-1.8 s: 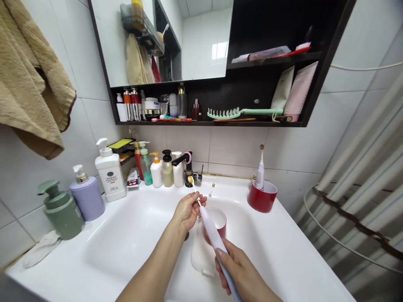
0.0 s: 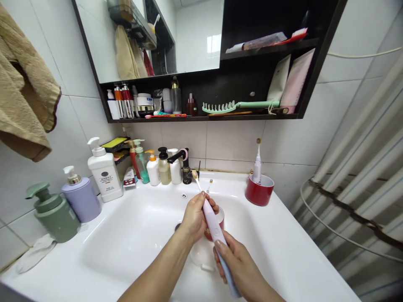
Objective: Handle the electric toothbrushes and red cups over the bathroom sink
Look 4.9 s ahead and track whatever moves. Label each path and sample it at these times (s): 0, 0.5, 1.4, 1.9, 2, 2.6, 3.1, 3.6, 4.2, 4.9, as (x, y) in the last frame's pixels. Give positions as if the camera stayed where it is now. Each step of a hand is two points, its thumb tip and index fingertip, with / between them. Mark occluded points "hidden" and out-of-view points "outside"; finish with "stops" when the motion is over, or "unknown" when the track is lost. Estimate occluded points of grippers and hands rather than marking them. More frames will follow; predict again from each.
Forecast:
pink-and-blue electric toothbrush: (217, 234) (220, 237) (239, 256) (243, 255) (243, 255) (230, 231) (214, 203) (225, 190) (230, 164) (229, 164)
red cup with gold ornament: (219, 220) (219, 220) (219, 220) (219, 220) (219, 220) (219, 220) (217, 226) (228, 209) (235, 182) (229, 182)
left hand: (204, 190)/(207, 198) (208, 193)/(212, 199) (243, 224)/(260, 243) (266, 261)/(257, 252) (266, 261)/(257, 252) (243, 236)/(240, 223) (210, 230)/(214, 223) (224, 212)/(227, 209) (232, 179)/(234, 180) (231, 209)/(231, 201)
right hand: (216, 238)/(209, 236) (219, 233)/(211, 240) (258, 204)/(247, 207) (259, 201)/(254, 211) (259, 202)/(254, 212) (240, 200)/(231, 200) (215, 185)/(211, 185) (224, 175)/(221, 176) (235, 157)/(234, 155) (266, 192)/(264, 189)

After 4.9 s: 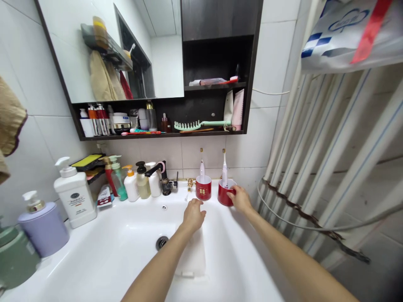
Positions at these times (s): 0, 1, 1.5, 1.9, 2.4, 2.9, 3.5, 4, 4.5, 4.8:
cartoon-print electric toothbrush: (224, 174) (181, 205) (188, 221) (186, 233) (184, 233) (184, 233) (185, 232) (189, 233) (190, 225) (192, 224)
red cup with gold ornament: (226, 194) (190, 235) (190, 232) stops
white toothbrush head: (224, 156) (167, 174) (168, 184) (162, 197) (160, 198) (159, 200) (159, 201) (160, 200) (169, 197) (174, 195)
white toothbrush head: (188, 194) (188, 194) (188, 194) (188, 194) (188, 194) (188, 194) (188, 194) (188, 194) (188, 194) (179, 192)
left hand: (203, 212)/(203, 204) (176, 198)/(175, 195) (179, 206)/(179, 207) (167, 203)/(168, 202) (165, 204)/(166, 203) (165, 205)/(166, 204) (165, 206)/(166, 206) (169, 203)/(169, 203) (181, 194)/(179, 193) (190, 195)/(188, 194)
right hand: (229, 193)/(228, 190) (194, 238)/(191, 237) (190, 232)/(188, 221) (186, 239)/(183, 241) (186, 240)/(182, 241) (186, 242)/(184, 244) (188, 241)/(187, 247) (194, 237)/(194, 244) (196, 231)/(192, 231) (196, 229)/(192, 226)

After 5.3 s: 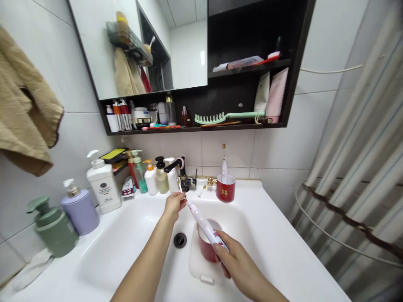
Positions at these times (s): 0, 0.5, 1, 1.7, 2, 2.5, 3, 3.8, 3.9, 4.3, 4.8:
cartoon-print electric toothbrush: (207, 228) (197, 237) (199, 240) (200, 239) (201, 237) (201, 238) (201, 238) (210, 249) (211, 243) (212, 216) (226, 207)
red cup with gold ornament: (209, 242) (209, 242) (209, 242) (209, 242) (209, 242) (209, 242) (209, 242) (209, 242) (209, 242) (212, 246) (230, 238)
white toothbrush head: (180, 186) (173, 196) (173, 197) (180, 194) (181, 193) (180, 194) (180, 194) (195, 194) (204, 187) (212, 182) (228, 177)
left hand: (186, 195)/(185, 197) (178, 198)/(177, 200) (180, 199)/(180, 202) (185, 200)/(189, 204) (187, 200)/(190, 205) (186, 200)/(189, 203) (186, 200)/(189, 203) (198, 205)/(203, 206) (199, 206)/(202, 205) (207, 242)/(210, 234) (226, 241)/(228, 240)
right hand: (213, 241)/(207, 238) (202, 250)/(199, 248) (202, 250)/(200, 253) (201, 249)/(198, 247) (202, 250)/(199, 246) (202, 248)/(200, 242) (202, 249)/(199, 244) (206, 241)/(201, 240) (209, 226)/(205, 226) (209, 211)/(208, 209) (224, 208)/(222, 211)

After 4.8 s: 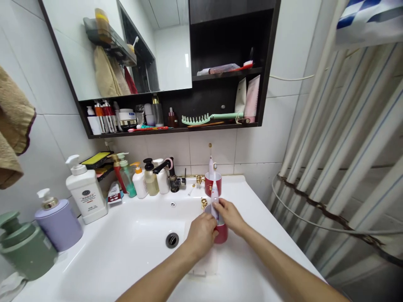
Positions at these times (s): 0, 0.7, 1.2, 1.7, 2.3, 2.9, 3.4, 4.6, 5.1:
cartoon-print electric toothbrush: (215, 201) (235, 169) stops
red cup with gold ornament: (220, 230) (239, 191) (235, 188) stops
white toothbrush head: (215, 174) (236, 152) stops
left hand: (216, 233)/(218, 231) (237, 189)/(238, 189) (218, 212)/(219, 205) (206, 268)/(209, 261) (210, 248)/(192, 222) (244, 214)/(206, 173) (214, 200)/(212, 196) (208, 194)/(224, 219) (193, 219)/(199, 235)
right hand: (213, 202)/(211, 205) (233, 172)/(231, 171) (242, 189)/(238, 184) (212, 254)/(211, 248) (223, 239)/(227, 224) (236, 213)/(254, 177) (230, 201)/(224, 205) (229, 195)/(224, 214) (238, 190)/(244, 181)

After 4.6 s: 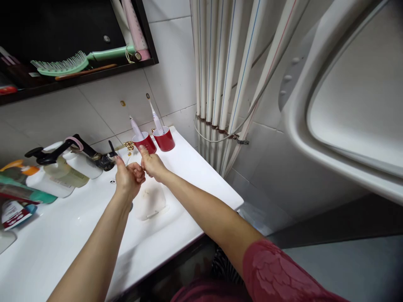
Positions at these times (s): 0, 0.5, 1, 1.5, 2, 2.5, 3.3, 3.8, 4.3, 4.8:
cartoon-print electric toothbrush: (157, 122) (157, 122) (159, 126) (128, 166) (131, 188) (114, 195) (115, 208) (116, 210) (117, 209) (115, 213)
red cup with gold ornament: (164, 139) (164, 140) (164, 145) (142, 189) (139, 201) (137, 196) stops
white toothbrush head: (150, 102) (150, 102) (151, 102) (113, 147) (107, 165) (56, 184) (68, 197) (70, 200) (70, 201) (68, 204)
left hand: (115, 156)/(137, 170) (122, 185)/(136, 193) (120, 185)/(129, 191) (126, 167)/(119, 160) (116, 178)/(118, 176) (83, 193)/(89, 190) (85, 198)/(88, 196) (88, 199)/(89, 198) (88, 199)/(90, 198) (85, 202)/(86, 200)
right hand: (141, 147)/(143, 166) (161, 140)/(165, 130) (159, 143)/(162, 143) (136, 191)/(139, 190) (136, 202)/(137, 202) (123, 204)/(121, 189) (115, 220)/(116, 218) (117, 220)/(118, 217) stops

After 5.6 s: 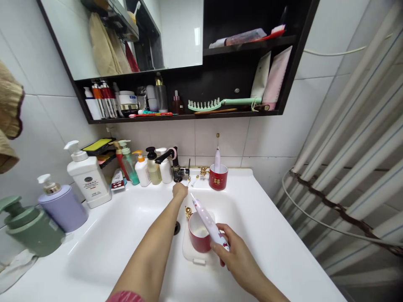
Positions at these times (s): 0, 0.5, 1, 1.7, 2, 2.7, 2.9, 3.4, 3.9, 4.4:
cartoon-print electric toothbrush: (209, 223) (212, 221) (220, 217) (195, 241) stops
white toothbrush head: (195, 180) (195, 181) (194, 182) (171, 199) (170, 199) (173, 195) stops
left hand: (187, 189)/(185, 188) (199, 183)/(198, 183) (191, 188)/(191, 191) (177, 205)/(175, 206) (177, 203)/(176, 207) (180, 203)/(183, 206) (182, 203)/(184, 207) (180, 203)/(183, 206) (183, 204)/(186, 207) (182, 203)/(185, 208)
right hand: (213, 243)/(210, 232) (214, 241)/(212, 229) (219, 231)/(217, 221) (203, 256)/(197, 249) (202, 255)/(196, 250) (200, 254)/(197, 252) (199, 254)/(196, 251) (200, 251)/(198, 254) (200, 251)/(199, 255) (201, 254)/(196, 246)

